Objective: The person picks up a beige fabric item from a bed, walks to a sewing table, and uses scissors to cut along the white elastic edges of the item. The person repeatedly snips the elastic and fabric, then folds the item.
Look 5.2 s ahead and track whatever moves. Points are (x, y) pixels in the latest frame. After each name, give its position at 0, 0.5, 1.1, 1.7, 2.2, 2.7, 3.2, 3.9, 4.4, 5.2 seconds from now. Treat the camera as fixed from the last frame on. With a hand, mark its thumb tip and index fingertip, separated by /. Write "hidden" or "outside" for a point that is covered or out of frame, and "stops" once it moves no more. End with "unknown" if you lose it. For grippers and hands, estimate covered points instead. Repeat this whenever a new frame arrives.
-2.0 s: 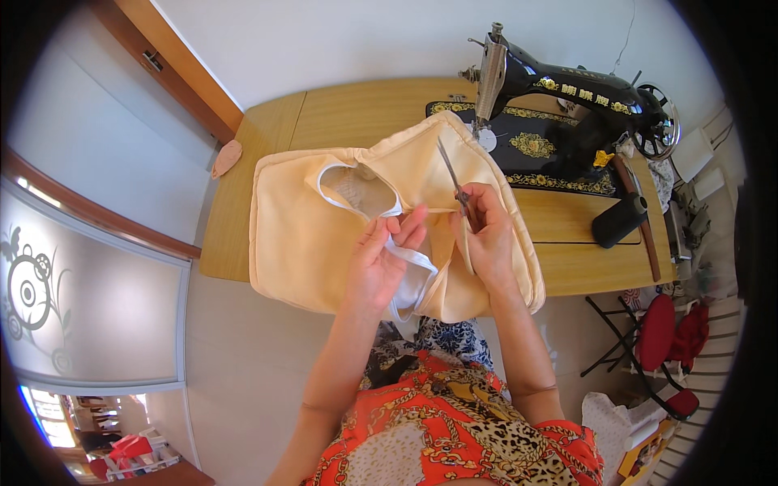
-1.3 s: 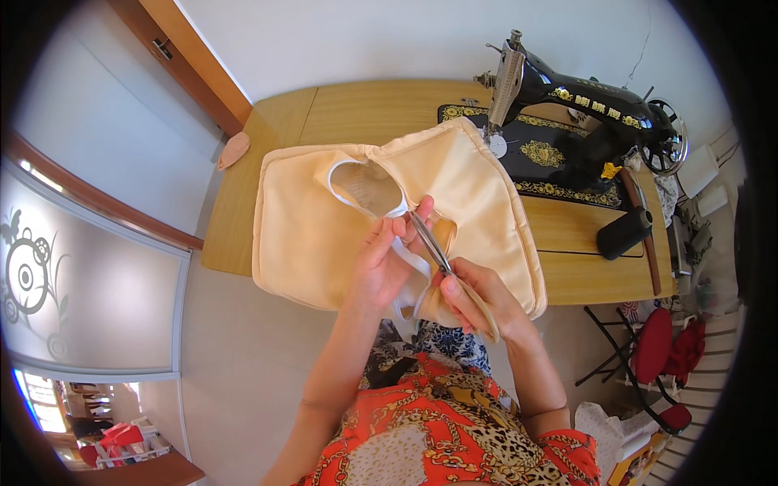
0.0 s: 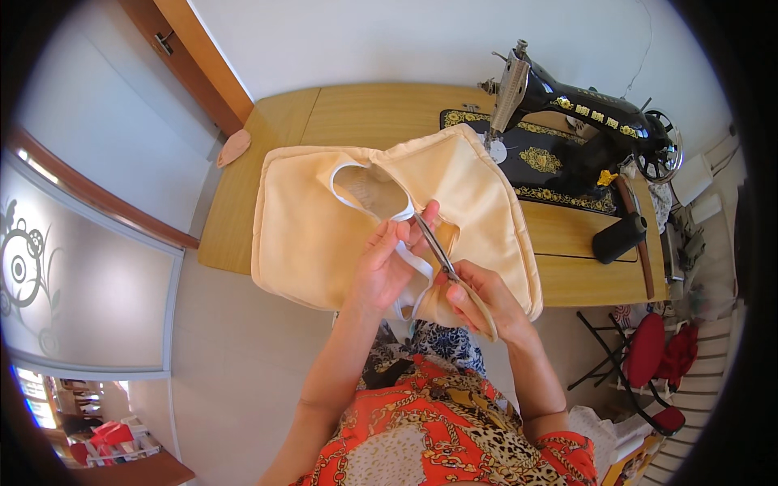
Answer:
beige fabric cover with white elastic: (350, 236) (347, 238) (345, 235) (407, 235) (402, 234) (359, 156) (340, 193) (340, 194) stops
scissors with beige handles: (451, 272) (464, 281) (412, 203) (482, 152) (408, 144) outside (446, 151) (453, 192) (457, 194) (432, 200)
left hand: (396, 227)/(407, 229) (389, 226)/(399, 240) (396, 234)/(413, 236) (378, 261)/(376, 262) (350, 219)/(322, 185) (245, 50)/(254, 8) (339, 250)/(325, 209) (407, 224)/(392, 221) (408, 231)/(398, 222) (393, 231)/(382, 225)
right hand: (449, 285)/(441, 290) (456, 300)/(450, 278) (426, 214)/(423, 189) (480, 169)/(484, 146) (412, 153)/(414, 134) outside (423, 173)/(426, 153) (424, 215)/(428, 187) (427, 214)/(434, 186) (404, 220)/(413, 191)

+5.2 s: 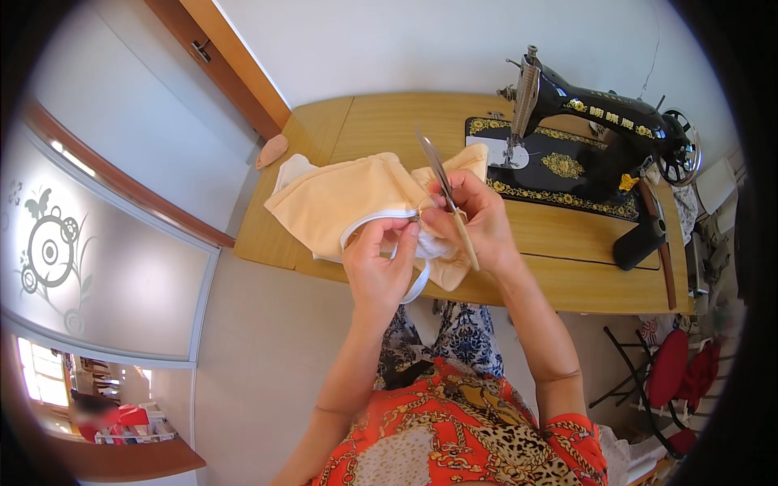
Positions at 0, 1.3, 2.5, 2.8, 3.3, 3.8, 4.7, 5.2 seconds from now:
beige fabric cover with white elastic: (365, 197) (373, 196) (377, 202) (385, 203) (388, 204) (384, 211) (390, 236) (412, 240)
scissors with beige handles: (450, 199) (498, 244) (470, 228) (470, 231) (491, 233) (516, 236) (516, 209) (516, 184)
left hand: (414, 228)/(404, 223) (397, 241)/(391, 212) (379, 226)/(428, 219) (413, 231)/(409, 208) (407, 229)/(402, 203) (391, 263)/(395, 241) (413, 316)/(388, 288) (382, 242)/(359, 212)
right hand: (424, 217)/(433, 190) (464, 241)/(484, 227) (430, 242)/(450, 223) (430, 246)/(451, 224) unknown

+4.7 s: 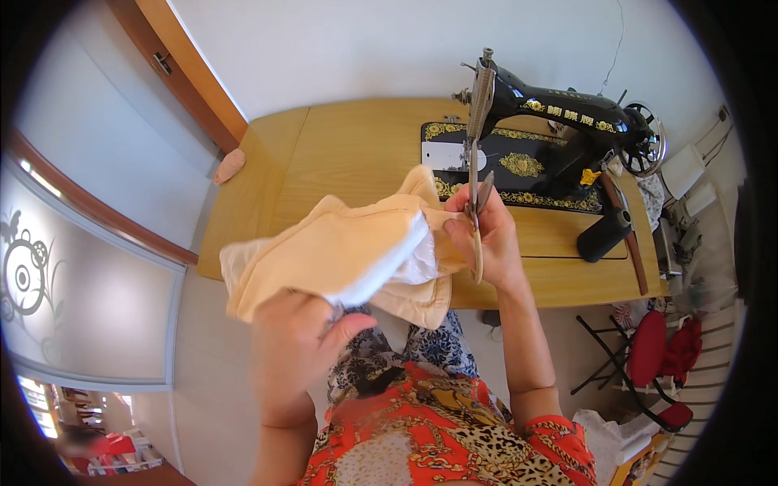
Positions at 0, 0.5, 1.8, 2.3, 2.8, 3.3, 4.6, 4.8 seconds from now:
beige fabric cover with white elastic: (346, 249) (369, 250) (337, 206) stops
scissors with beige handles: (473, 213) (471, 188) (285, 140) (423, 101) (420, 269) (418, 270) (424, 265) (424, 266)
left hand: (376, 327)/(349, 301) (339, 254)/(314, 225) (366, 221)/(370, 219) (369, 208)/(377, 204) (372, 209)/(378, 207) (371, 210)/(378, 210) stops
right hand: (450, 221)/(456, 206) (445, 193)/(452, 179) (316, 138)/(298, 132) (418, 136)/(422, 103) (429, 275)/(407, 278) (427, 276)/(407, 280) (422, 285)/(416, 266) (426, 282)/(416, 272)

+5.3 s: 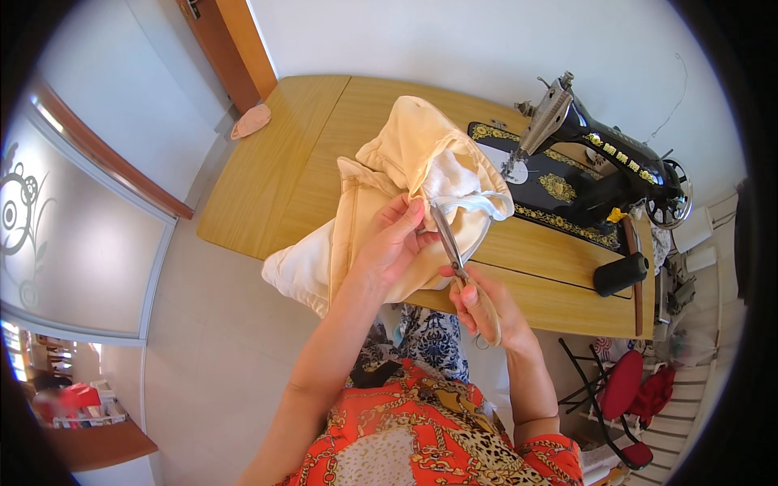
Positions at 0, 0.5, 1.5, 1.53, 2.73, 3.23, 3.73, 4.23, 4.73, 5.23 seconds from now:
beige fabric cover with white elastic: (383, 191) (380, 192) (382, 191) (382, 192) (390, 188) (401, 184) stops
scissors with beige handles: (459, 271) (459, 272) (457, 270) (457, 270) (474, 185) (498, 197) (465, 280) (458, 275) (454, 276) (466, 264)
left hand: (417, 199)/(424, 202) (414, 202)/(421, 206) (416, 204)/(423, 207) (417, 204)/(424, 207) (408, 203)/(411, 205) (408, 198)/(415, 195) (404, 198)/(410, 193) (405, 200)/(412, 197) (404, 198)/(411, 192) (404, 198)/(409, 198)
right hand: (467, 286)/(443, 275) (466, 290)/(444, 275) (454, 285)/(443, 275) (453, 285)/(443, 275) (440, 204)/(455, 181) (474, 203)/(481, 185) (471, 289)/(443, 286) (462, 283)/(439, 292) (454, 286)/(434, 288) (468, 273)/(443, 270)

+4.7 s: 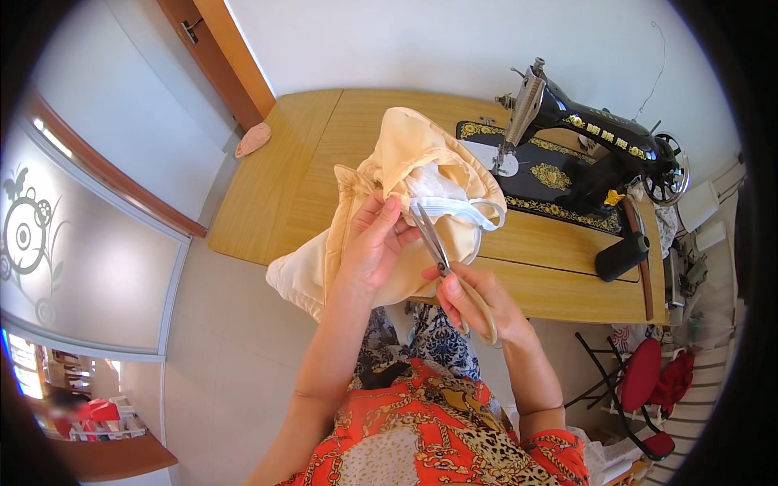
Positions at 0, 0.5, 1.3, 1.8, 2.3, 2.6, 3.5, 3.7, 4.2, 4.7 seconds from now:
beige fabric cover with white elastic: (387, 186) (386, 187) (386, 183) (386, 179) (391, 199) (416, 207) (396, 192) (393, 201) (393, 196) (394, 202)
scissors with beige handles: (445, 269) (455, 256) (447, 275) (463, 271) (500, 198) (503, 207) (496, 208) (482, 187) (462, 196) (458, 202)
left hand: (391, 198)/(398, 192) (392, 198)/(397, 198) (388, 192)/(397, 192) (400, 202)/(406, 191) (428, 240)/(431, 202) (431, 234)/(405, 186) (425, 228)/(417, 211) (430, 234)/(422, 219) (406, 210)/(406, 210) (403, 213)/(409, 214)
right hand: (443, 278)/(429, 283) (455, 263)/(435, 265) (449, 281)/(430, 289) (458, 282)/(443, 272) (459, 214)/(471, 195) (467, 221)/(478, 199) (456, 226)/(470, 200) (441, 206)/(455, 179) (429, 221)/(448, 195) (436, 225)/(446, 203)

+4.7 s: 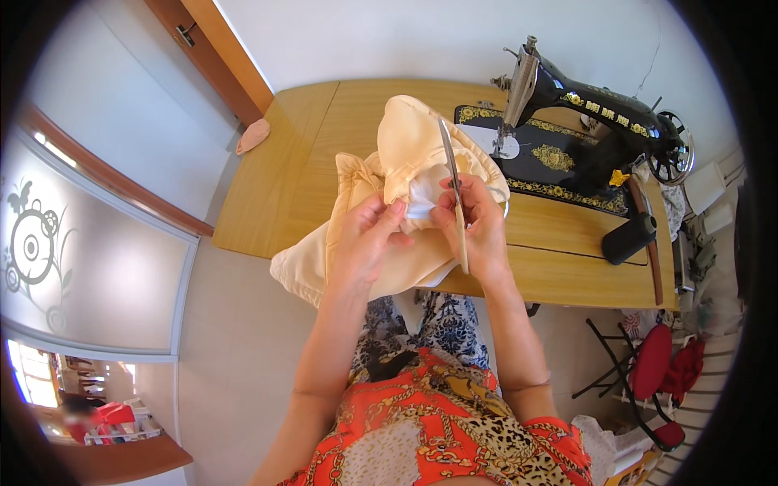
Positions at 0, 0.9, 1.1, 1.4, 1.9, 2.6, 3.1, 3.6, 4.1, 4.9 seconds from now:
beige fabric cover with white elastic: (391, 188) (396, 175) (395, 176) (397, 177) (393, 179) (402, 186) (395, 175) (384, 175) (372, 193) (337, 188)
scissors with beige handles: (456, 186) (455, 265) (454, 264) (452, 262) (499, 232) (463, 184) (495, 203) (433, 227) (407, 171) (507, 185)
left hand: (400, 199)/(407, 200) (401, 186)/(414, 183) (404, 184)/(415, 188) (404, 188)/(417, 188) (399, 188)/(413, 187) (387, 187)/(395, 191) (417, 193)/(419, 199) (401, 186)/(407, 196) (403, 228)/(387, 211) (262, 94)/(282, 73)
right hand: (435, 210)/(444, 187) (463, 271)/(434, 279) (463, 268)/(434, 277) (455, 271)/(433, 276) (463, 257)/(479, 221) (432, 209)/(440, 184) (443, 217)/(474, 180) (417, 239)/(426, 213) (418, 198)/(412, 165) (482, 212)/(491, 187)

